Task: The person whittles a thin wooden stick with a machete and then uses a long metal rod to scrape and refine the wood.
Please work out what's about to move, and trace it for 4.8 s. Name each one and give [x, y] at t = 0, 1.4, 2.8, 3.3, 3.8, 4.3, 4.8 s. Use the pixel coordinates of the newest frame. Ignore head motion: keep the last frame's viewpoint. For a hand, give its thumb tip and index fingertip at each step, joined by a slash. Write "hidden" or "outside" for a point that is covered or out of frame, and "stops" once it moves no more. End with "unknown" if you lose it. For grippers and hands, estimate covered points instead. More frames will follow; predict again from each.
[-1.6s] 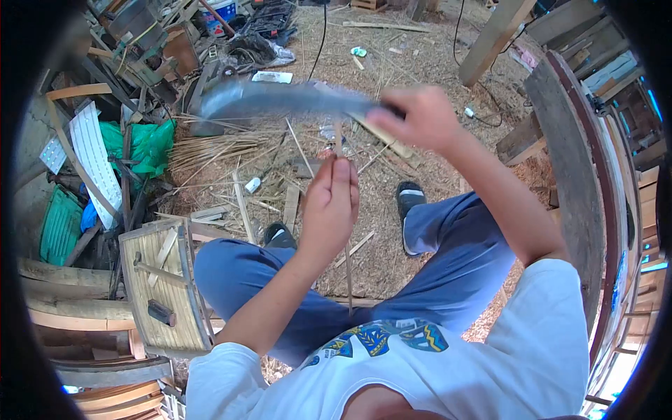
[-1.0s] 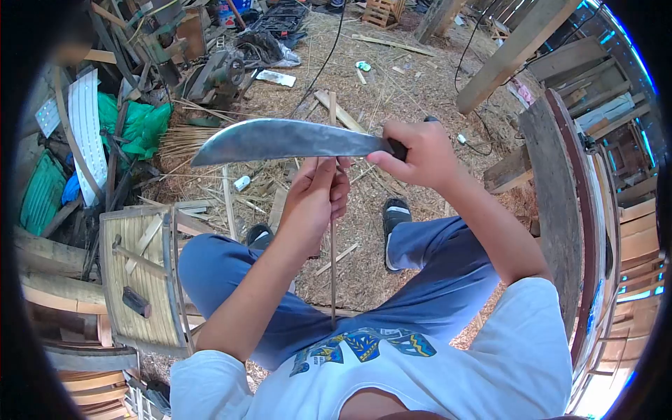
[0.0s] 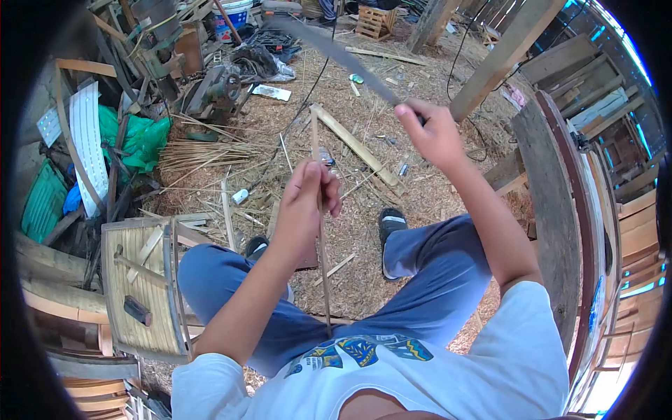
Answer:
machete with black handle: [352, 63] [300, 134] [322, 113] [306, 159] [320, 148] [310, 105] [312, 168]
left hand: [314, 160]/[327, 178] [326, 164]/[332, 186] [316, 167]/[327, 180] [312, 167]/[321, 181] [329, 174]/[338, 182] [325, 171]/[346, 187] [325, 171]/[339, 186]
right hand: [391, 112]/[401, 120] [351, 156]/[380, 146] [361, 126]/[384, 122] [347, 172]/[377, 155] [361, 147]/[391, 138] [376, 145]/[401, 142] [356, 183]/[387, 160]

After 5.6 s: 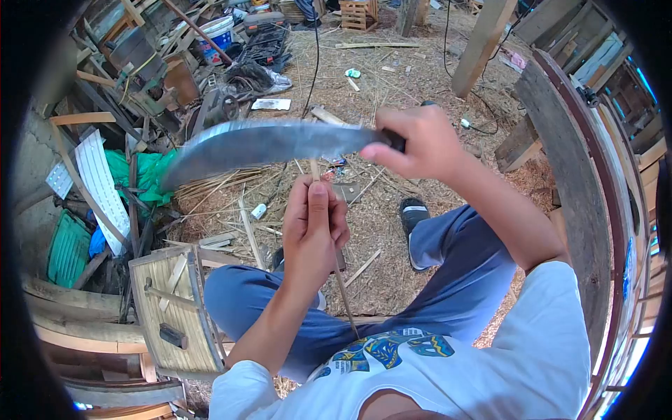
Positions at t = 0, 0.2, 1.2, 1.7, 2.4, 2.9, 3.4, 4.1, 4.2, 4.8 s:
machete with black handle: [302, 140] [300, 174] [290, 153] [314, 75] [277, 166] [329, 45] [268, 145] [282, 168] [317, 60] [283, 94]
thin wooden stick: [329, 226] [330, 230] [318, 242] [327, 237] [325, 238] [336, 245] [308, 246] [319, 247] [322, 250] [309, 242]
left hand: [317, 180]/[334, 195] [316, 180]/[332, 198] [294, 179]/[310, 206] [312, 181]/[326, 209] [307, 174]/[319, 197] [324, 188]/[336, 219] [276, 179]/[294, 207] [297, 187]/[311, 214] [302, 195]/[319, 223] [273, 177]/[296, 190]
right hand: [360, 156]/[394, 139] [349, 184]/[383, 155] [341, 166]/[371, 141] [351, 97]/[385, 101] [328, 172]/[358, 149] [358, 81]/[384, 99] [327, 158]/[354, 142] [326, 172]/[352, 142] [341, 85]/[368, 96] [335, 122]/[355, 125]

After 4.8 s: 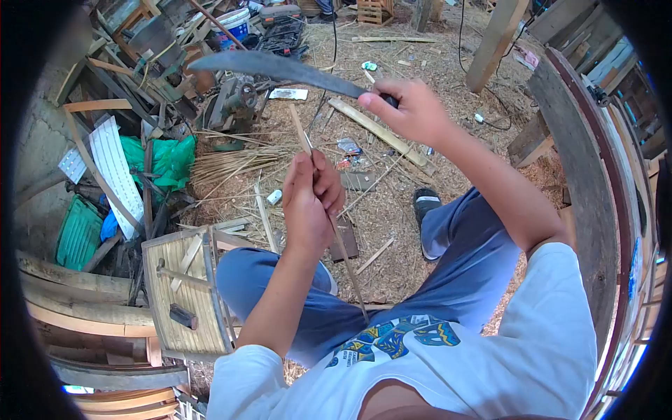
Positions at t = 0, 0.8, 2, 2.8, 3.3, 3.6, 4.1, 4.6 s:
machete with black handle: [310, 77] [317, 146] [326, 151] [361, 53] [332, 134] [339, 135] [337, 78] [350, 45]
thin wooden stick: [331, 214] [345, 215] [353, 208] [341, 214] [353, 210] [359, 208] [349, 219] [310, 223]
left hand: [299, 151]/[320, 164] [325, 151]/[339, 162] [344, 149]/[354, 163] [326, 150]/[341, 165] [340, 143]/[352, 161] [351, 145]/[363, 164] [342, 150]/[353, 169] [288, 150]/[306, 149]
right hand: [358, 104]/[376, 108] [362, 154]/[388, 131] [362, 159]/[396, 136] [399, 78]/[421, 93] [375, 144]/[403, 127] [380, 145]/[409, 125] [373, 96]/[410, 95] [382, 70]/[402, 96]

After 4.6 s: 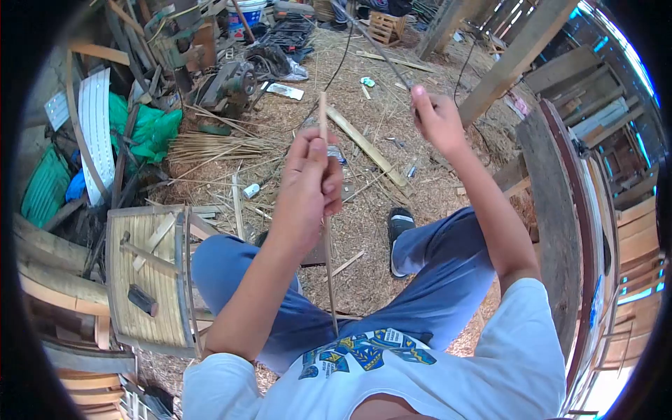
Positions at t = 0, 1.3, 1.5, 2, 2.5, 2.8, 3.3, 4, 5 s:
machete with black handle: [385, 58] [409, 58] [385, 67] [398, 71] [375, 84] [357, 97] [356, 163] [348, 163] [373, 116]
thin wooden stick: [327, 215] [356, 193] [344, 176] [343, 164] [354, 163] [357, 157] [347, 177] [345, 176] [388, 188]
left hand: [321, 138]/[336, 141] [337, 126]/[356, 136] [331, 114]/[340, 112] [342, 123]/[347, 126] [359, 141]/[353, 146] [364, 137]/[365, 139] [358, 163]/[362, 148] [360, 167]/[360, 151] [383, 157]/[383, 175]
right hand: [410, 88]/[417, 116] [432, 85]/[435, 124] [419, 96]/[425, 129] [427, 110]/[429, 132] [415, 126]/[413, 138] [413, 149]/[421, 140] [401, 184]/[426, 157] [395, 182]/[418, 153] [406, 126]/[421, 141]

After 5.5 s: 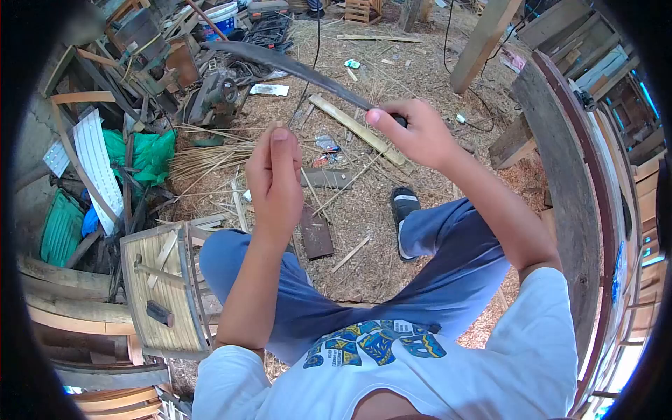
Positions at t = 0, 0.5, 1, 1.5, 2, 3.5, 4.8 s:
machete with black handle: [323, 82] [299, 149] [303, 147] [300, 151] [294, 145] [354, 58] [353, 83]
thin wooden stick: [289, 168] [307, 171] [318, 165] [306, 170] [300, 171] [306, 218] [240, 181]
left hand: [279, 129]/[289, 154] [296, 144]/[306, 149] [309, 140]/[317, 153] [307, 144]/[315, 148] [304, 143]/[316, 144] [300, 186]/[303, 203] [220, 139]/[228, 137]
right hand: [362, 119]/[379, 127] [346, 166]/[382, 144] [351, 161]/[390, 142] [347, 164]/[383, 142] [340, 157]/[374, 136] [376, 82]/[405, 108] [361, 73]/[365, 119]

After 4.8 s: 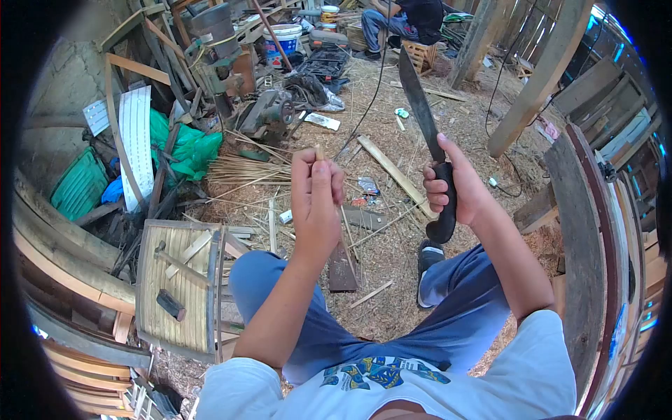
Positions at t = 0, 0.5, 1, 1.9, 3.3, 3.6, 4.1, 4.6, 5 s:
machete with black handle: [433, 142] [432, 136] [431, 140] [461, 142] [376, 169] [401, 131] [406, 150] [536, 187] [503, 270]
thin wooden stick: [331, 205] [330, 198] [357, 203] [419, 236] [387, 227] [385, 233] [394, 233] [533, 233] [459, 322]
left hand: [321, 161]/[328, 162] [323, 163]/[328, 162] [368, 176]/[367, 174] [415, 209]/[422, 204] [391, 196]/[404, 207] [395, 202]/[408, 204] [407, 204]/[411, 207] [543, 231]/[536, 235] [472, 307]/[474, 311]
right hand: [441, 135]/[437, 175] [443, 138]/[439, 182] [418, 170]/[438, 185] [436, 167]/[436, 170] [413, 204]/[433, 192] [421, 184]/[425, 181] [438, 188]/[456, 186] [552, 241]/[564, 241] [514, 300]/[522, 299]

